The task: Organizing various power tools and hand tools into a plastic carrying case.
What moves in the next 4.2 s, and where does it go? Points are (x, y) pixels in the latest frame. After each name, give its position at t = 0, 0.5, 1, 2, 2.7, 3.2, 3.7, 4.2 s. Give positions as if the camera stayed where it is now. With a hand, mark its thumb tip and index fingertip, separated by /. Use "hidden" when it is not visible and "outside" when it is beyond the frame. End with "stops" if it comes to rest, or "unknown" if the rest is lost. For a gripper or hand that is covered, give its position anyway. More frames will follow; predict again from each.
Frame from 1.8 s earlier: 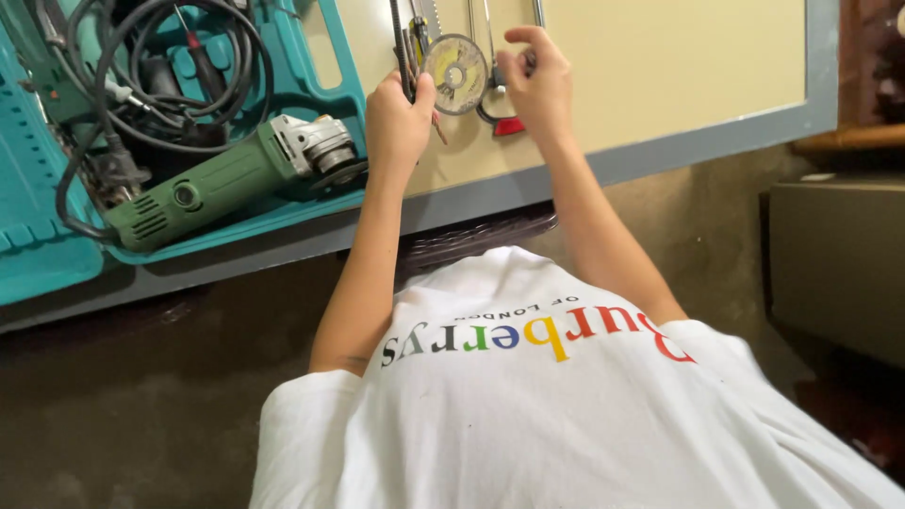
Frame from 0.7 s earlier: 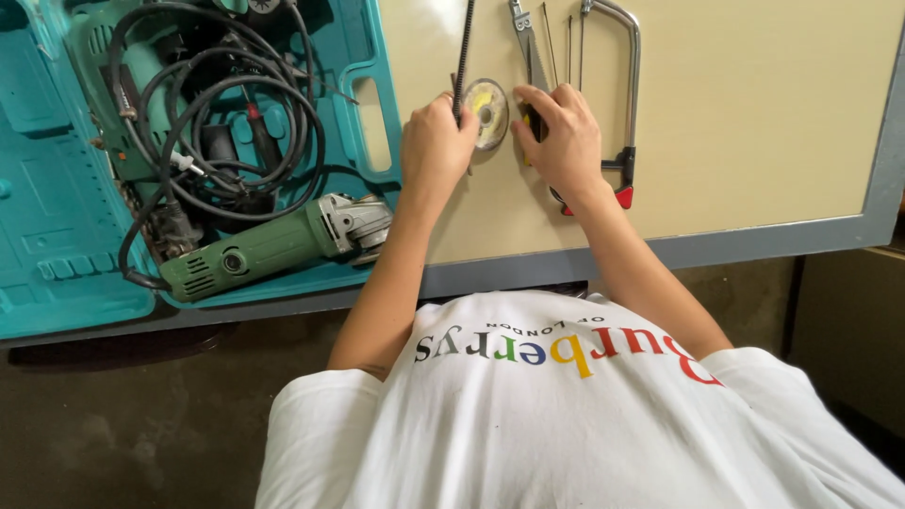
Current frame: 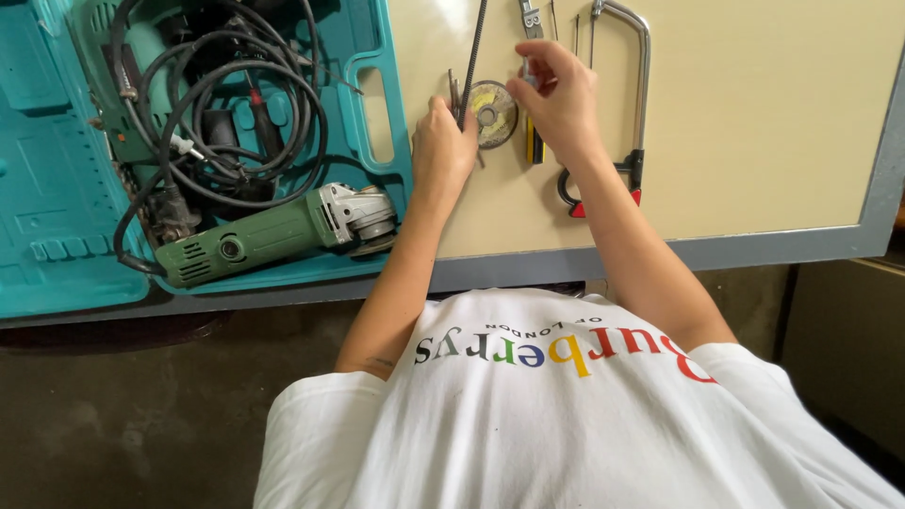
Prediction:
long dark metal rod: (472, 64) (458, 63) (447, 40) (470, 55) (567, 135) (554, 133) (804, 74) (804, 74)
metal chuck key: (527, 71) (490, 70) (463, 98) stops
left hand: (472, 109)/(453, 111) (482, 122)/(454, 107) (452, 98)/(437, 83) (471, 110)/(462, 99) (550, 130)/(545, 120) (515, 155)/(512, 144) (580, 116)/(573, 116) (496, 117)/(489, 117)
right hand: (511, 83)/(520, 51) (513, 66)/(511, 41) (516, 85)/(519, 56) (512, 107)/(506, 99) (555, 163)/(554, 167) (531, 160)/(538, 158) (597, 100)/(587, 112) (566, 99)/(555, 101)

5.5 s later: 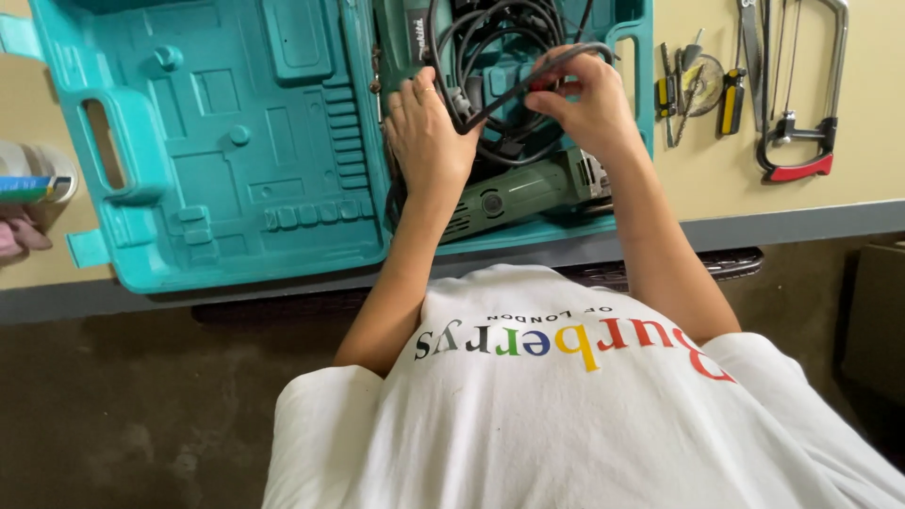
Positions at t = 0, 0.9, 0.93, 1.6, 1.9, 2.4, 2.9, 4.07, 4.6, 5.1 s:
red and black screwdriver: (549, 82) (647, 32) (649, 31) (747, 101) (793, 109) (781, 99) (762, 113) (751, 86) (833, 113) (833, 113)
thin dark metal rod: hidden hidden hidden (638, 76) (656, 93) (671, 64) (653, 52) (678, 28) hidden hidden
left hand: (482, 116)/(429, 68) (549, 95)/(538, 54) (551, 94)/(541, 55) (640, 53)/(629, 40) (640, 12)/(634, 25) (593, 39)/(589, 53) (636, 71)/(634, 55) (636, 112)/(637, 87) (641, 121)/(626, 126) (556, 184)/(562, 114)
right hand: (530, 98)/(537, 76) (607, 42)/(611, 36) (611, 38)/(616, 34) (651, 115)/(654, 120) (665, 123)/(674, 127) (661, 101)/(659, 107) (656, 116)/(653, 111) (664, 100)/(666, 78) (707, 72)/(691, 65) (609, 94)/(602, 81)

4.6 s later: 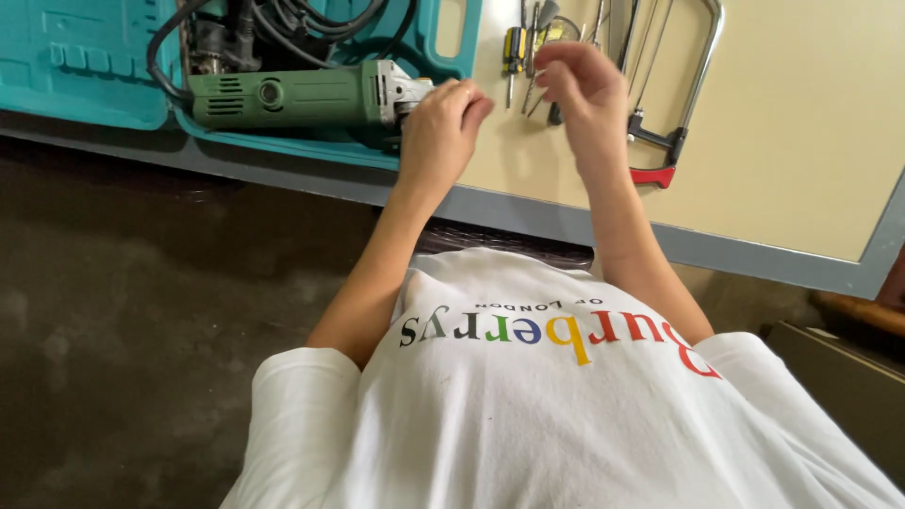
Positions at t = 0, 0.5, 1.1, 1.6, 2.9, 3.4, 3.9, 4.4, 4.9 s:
green corded power drill: (215, 28) (215, 28) (215, 28) (215, 28) (215, 28) outside (345, 3) outside outside
left hand: (493, 103)/(479, 105) (415, 155)/(416, 79) (409, 168)/(422, 100) (438, 109)/(420, 67) (453, 24)/(433, 5) outside outside outside outside
right hand: (554, 65)/(542, 54) (461, 67)/(457, 51) (456, 80)/(458, 51) (504, 22)/(535, 4) (472, 27)/outside outside/(500, 12) outside (456, 52)/(449, 40) (385, 65)/(380, 41)

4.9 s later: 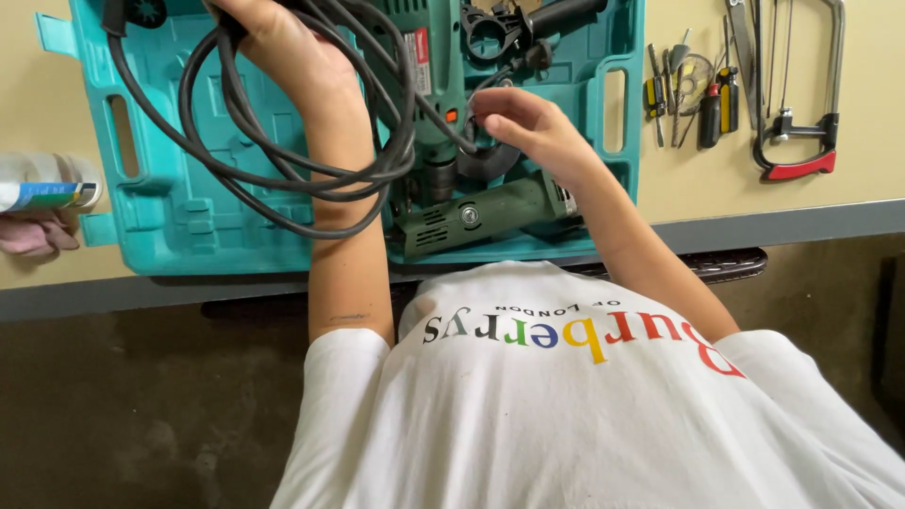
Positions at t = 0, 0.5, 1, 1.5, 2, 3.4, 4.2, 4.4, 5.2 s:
green corded power drill: (417, 57) (444, 60) (515, 58) (564, 78) (547, 88) (418, 52) (381, 44) (394, 44) (483, 91)
green angle grinder: (502, 212) (502, 212) (502, 212) (502, 212) (502, 212) (540, 185) (614, 151) (618, 150) (625, 183)
left hand: (237, 3)/outside (294, 13)/outside (401, 53)/outside (379, 51)/(461, 41) (482, 105)/(505, 97) (400, 54)/(439, 33) (360, 58)/(398, 22) (376, 64)/(416, 33) (462, 116)/(493, 109)
right hand: (489, 120)/(476, 98) (497, 105)/(479, 75) (585, 65)/(564, 80) (637, 83)/(622, 84) (623, 82)/(616, 68) (536, 217)/(530, 163) (587, 186)/(600, 124) (606, 184)/(612, 127) (638, 196)/(611, 149)

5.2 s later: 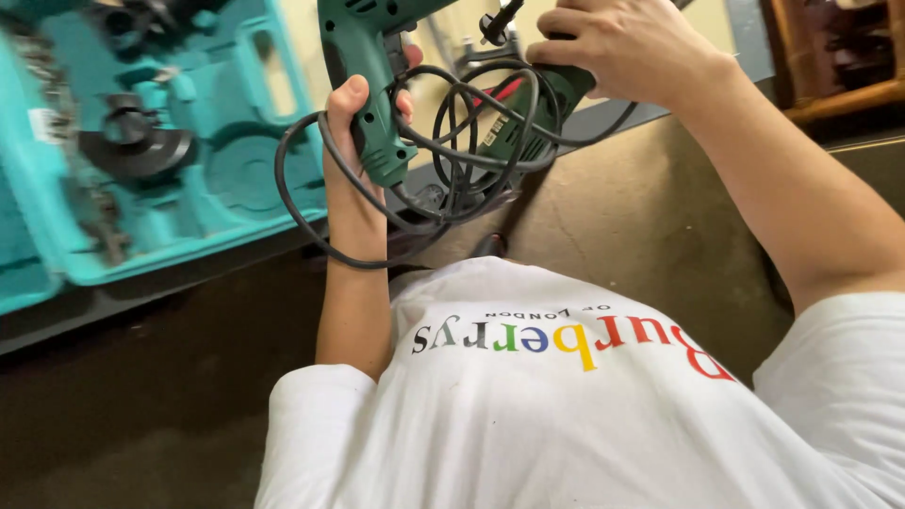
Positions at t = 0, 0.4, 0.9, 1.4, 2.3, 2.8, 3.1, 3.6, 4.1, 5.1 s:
green corded power drill: (365, 35) outside outside outside outside outside stops
green angle grinder: (559, 88) (592, 56) (606, 46) (644, 9) outside outside outside stops
left hand: (353, 75)/(390, 50) (411, 69)/(436, 41) (435, 98)/(448, 67) (455, 111)/(457, 78) (465, 118)/(456, 111) (490, 144)/(464, 104) (470, 126)/(476, 90) outside (435, 33)/(431, 40) (424, 105)/(378, 28)
right hand: (584, 90)/(539, 48) (585, 54)/(550, 38) (580, 55)/(537, 70) (599, 39)/(558, 64) (595, 34)/(546, 32) (620, 25)/outside (658, 4)/outside outside outside (521, 3)/outside

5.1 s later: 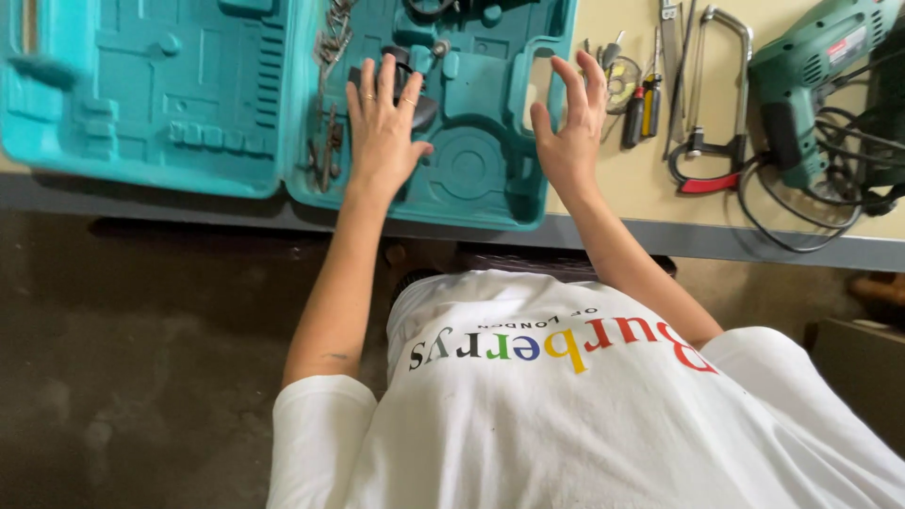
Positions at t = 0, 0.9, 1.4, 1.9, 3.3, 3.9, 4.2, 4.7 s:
black grinder wheel guard: (413, 96) (413, 96) (406, 20) (424, 10) (467, 69) (496, 28) (502, 14) (502, 14)
black side handle with ring clamp: (445, 7) (445, 7) outside outside (456, 158) stops
left hand: (433, 149)/(419, 76) (463, 162)/(456, 71) (455, 160)/(445, 68) (475, 124)/(467, 75) (478, 86)/(467, 67) (481, 140)/(490, 115) (483, 135)/(489, 114) (432, 90)/(420, 90)
right hand: (535, 109)/(548, 74) (570, 105)/(586, 65) (515, 51)/outside (602, 40)/(605, 50) (527, 103)/(537, 87) (521, 81)/(514, 68) (501, 79)/(498, 63) (469, 71)/(460, 53)

